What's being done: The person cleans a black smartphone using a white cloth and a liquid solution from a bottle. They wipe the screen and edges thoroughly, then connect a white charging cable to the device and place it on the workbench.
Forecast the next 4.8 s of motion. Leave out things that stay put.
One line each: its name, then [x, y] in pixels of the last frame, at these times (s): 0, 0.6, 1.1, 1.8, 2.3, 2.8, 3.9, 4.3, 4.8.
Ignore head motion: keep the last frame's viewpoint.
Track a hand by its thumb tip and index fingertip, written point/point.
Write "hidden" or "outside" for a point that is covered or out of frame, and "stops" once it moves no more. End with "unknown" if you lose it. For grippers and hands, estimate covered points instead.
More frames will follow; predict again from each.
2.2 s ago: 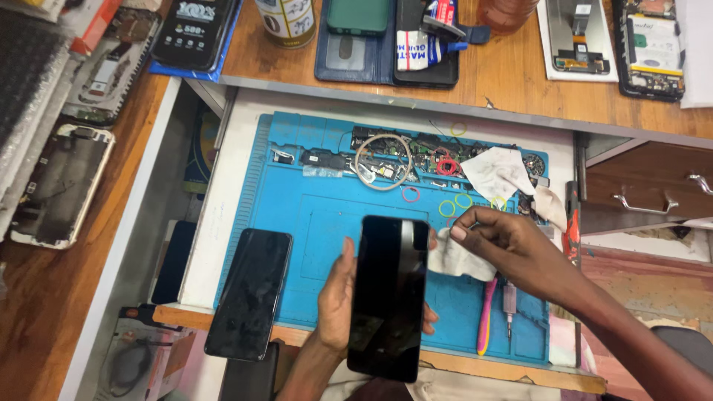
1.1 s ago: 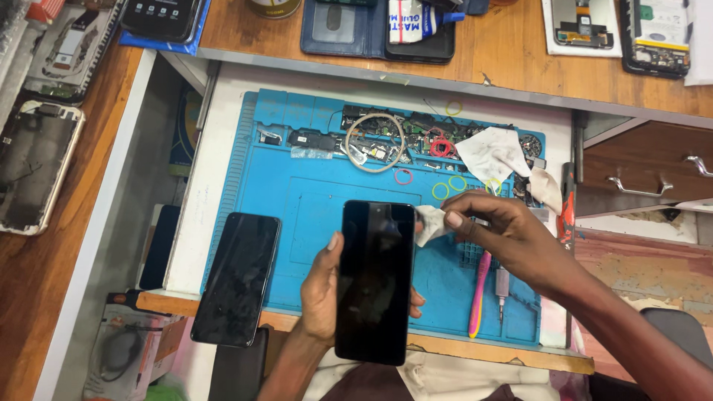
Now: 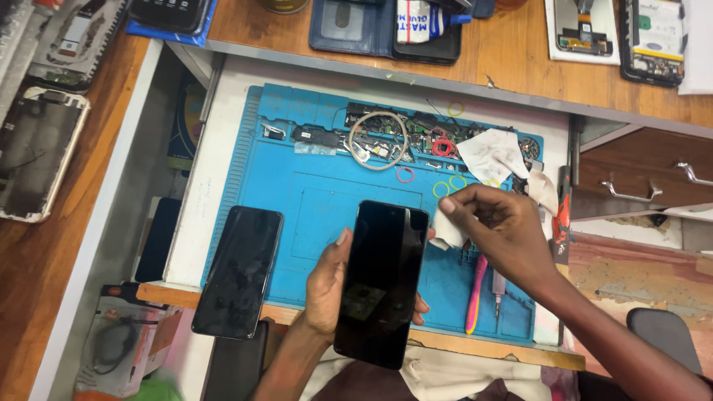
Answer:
black smartphone: [381, 284] [316, 262] [318, 256] [352, 278] [385, 300] [384, 304] stops
small white cleaning cloth: [448, 227] [368, 177] [371, 175] [419, 208] [464, 248] [463, 250] [470, 255] stops
brownish plastic bottle: [510, 3] [510, 3] outside [514, 120] [567, 158] [587, 192] [620, 200] [618, 212] [630, 212]
left hand: [341, 228]/[416, 231] [245, 219]/[335, 183] [255, 213]/[332, 180] [293, 234]/[381, 213] [335, 256]/[419, 258] [329, 256]/[424, 251] [330, 260]/[426, 258] stops
right hand: [446, 208]/[445, 217] [345, 4]/outside outside [467, 107]/[489, 91] [505, 149]/[517, 153] [533, 173]/[551, 167] [571, 201]/[588, 163] [570, 216]/[590, 172] [577, 218]/[599, 166]

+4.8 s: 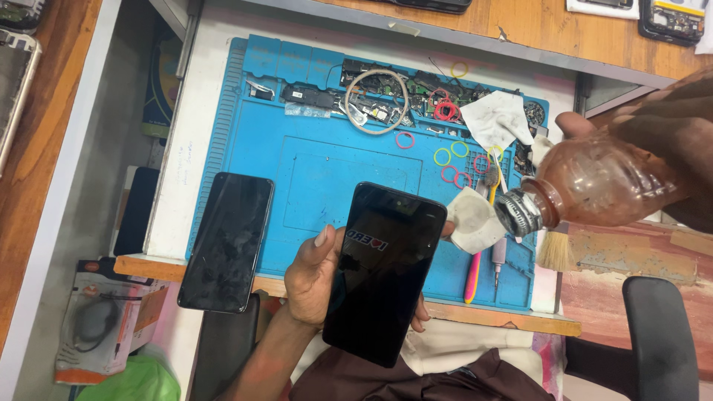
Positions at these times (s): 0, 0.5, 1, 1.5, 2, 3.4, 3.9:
small white cleaning cloth: [475, 221] [476, 222] [479, 224] [473, 225] [470, 219] [466, 184] [434, 217]
brownish plastic bottle: [641, 176] [652, 172] [658, 178] [625, 175] [606, 148] [540, 25] [540, 25]
left hand: [321, 226]/[428, 223] [318, 229]/[422, 229] [324, 229]/[400, 237] [321, 235]/[416, 232] [318, 232]/[418, 232] [395, 252]/[423, 245] [363, 212]/[414, 183]
right hand: [581, 185]/[610, 129] [603, 166]/[616, 136] [605, 159]/[618, 138] [577, 177]/[597, 150] [519, 161]/[559, 118] [494, 186]/[494, 160] [452, 220]/[443, 205]

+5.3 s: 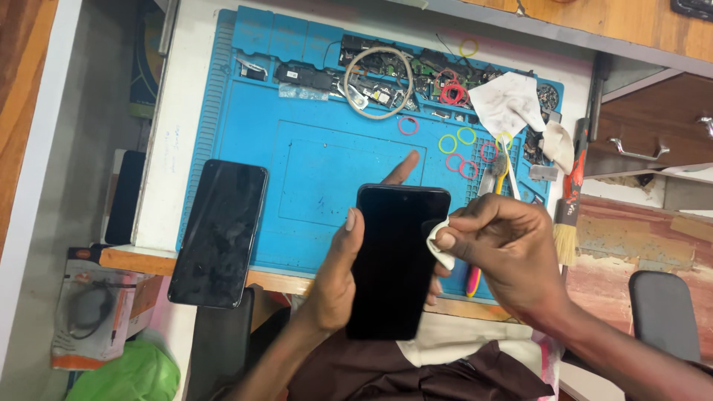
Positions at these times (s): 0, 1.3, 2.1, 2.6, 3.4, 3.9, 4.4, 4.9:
black smartphone: [393, 262] [414, 282] [419, 278] [392, 261] [397, 274] [446, 310] [387, 273] [396, 274]
small white cleaning cloth: [441, 244] [465, 248] [434, 301] [430, 270] [434, 236] [445, 256] [455, 274] [434, 273]
left hand: [344, 208]/[406, 167] [373, 263]/[448, 205] [368, 288]/[433, 232] [400, 225]/[394, 192] [407, 233]/[401, 197] [455, 274]/[457, 235] [382, 221]/[394, 202] [406, 246]/[401, 207]
right hand: [449, 233]/[460, 232] [481, 255]/[487, 234] [456, 290]/[479, 288] [434, 261]/[458, 262] [433, 244]/[454, 252] [439, 249]/[444, 231] [474, 262]/[479, 254] [449, 262]/[460, 264]

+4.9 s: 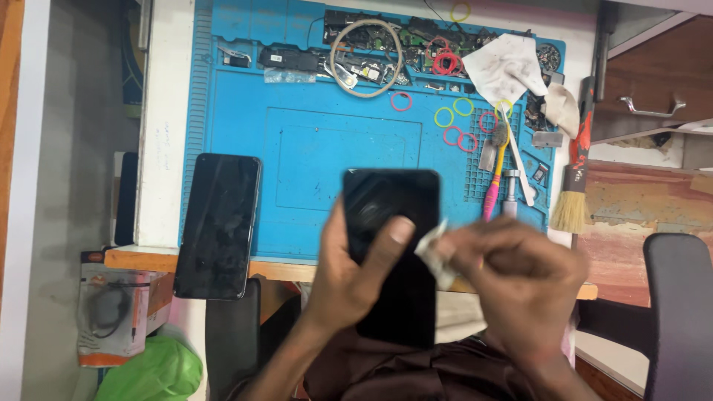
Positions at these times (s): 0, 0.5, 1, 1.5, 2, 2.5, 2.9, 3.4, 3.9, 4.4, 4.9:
black smartphone: [393, 256] [386, 245] [369, 234] [388, 240] [324, 203] [358, 225] [359, 218] [364, 225] [373, 231] [361, 224] [382, 238]
small white cleaning cloth: [435, 253] [421, 235] [416, 253] [406, 182] [404, 269] [411, 271] [397, 224] [403, 236] [405, 170] [405, 266] [420, 203]
left hand: [400, 227]/[395, 188] [393, 214]/[382, 181] [377, 200]/[366, 171] [384, 206]/[379, 175] [303, 174]/[297, 152] [356, 184]/[338, 145] [362, 183]/[355, 162] [361, 180]/[356, 161] [381, 195]/[381, 164] [356, 181]/[359, 155] [388, 205]/[391, 171]
right hand: [449, 241]/[460, 241] [430, 227]/[449, 236] [420, 243]/[433, 244] [418, 185]/[426, 188] [406, 262]/[412, 258] [409, 256]/[420, 256] [407, 219]/[418, 225] [406, 226]/[415, 228] [411, 159]/[421, 157] [408, 258]/[419, 261] [428, 190]/[440, 194]

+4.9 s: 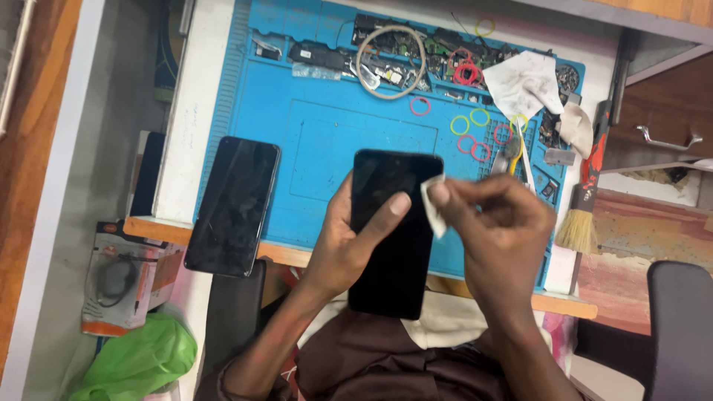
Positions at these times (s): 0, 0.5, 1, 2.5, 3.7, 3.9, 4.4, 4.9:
black smartphone: [393, 234] [349, 206] [364, 217] [394, 186] [384, 188] [386, 181] [401, 180] [406, 197]
small white cleaning cloth: [432, 205] [410, 280] [405, 233] [461, 231] [455, 260] [457, 250] [452, 248] [462, 247]
left hand: [403, 202]/[407, 171] [307, 156]/[359, 133] [341, 171]/[355, 124] [401, 153]/[294, 113] [364, 190]/[288, 132] [290, 212]/[297, 116] [320, 192]/[323, 112] [326, 163]/[348, 118]
right hand: [441, 193]/[452, 198] [412, 273]/[419, 269] [411, 227]/[414, 228] [479, 227]/[486, 233] [462, 256]/[474, 260] [468, 257]/[477, 244] [460, 262]/[465, 242] [474, 240]/[473, 249]

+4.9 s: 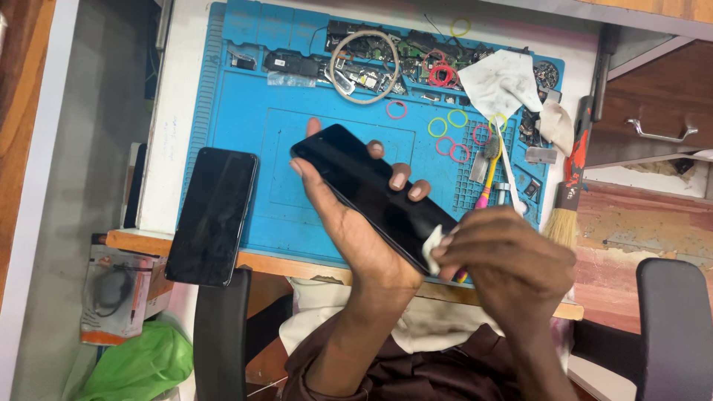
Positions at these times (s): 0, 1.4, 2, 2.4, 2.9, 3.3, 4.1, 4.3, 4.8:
black smartphone: [377, 200] [365, 172] [407, 218] [416, 214] [431, 229] [429, 227] [422, 259] [413, 259] [413, 253]
small white cleaning cloth: [432, 250] [409, 266] [407, 214] [417, 225] [405, 195] [419, 214] [437, 171] [410, 182] [406, 162]
left hand: [291, 170]/[317, 124] [305, 155]/[313, 89] [366, 161]/[394, 110] [383, 173]/[415, 117] [385, 196]/[426, 142] [379, 183]/[433, 129] [383, 185]/[447, 152] [373, 174]/[444, 139] [367, 152]/[452, 122]
right hand: [446, 242]/[441, 252] [413, 271]/[424, 251] [415, 217]/[425, 211] [422, 225]/[433, 222] [419, 201]/[429, 197] [423, 211]/[434, 206] [432, 162]/[440, 140] [415, 194]/[417, 181] [411, 168]/[418, 148]

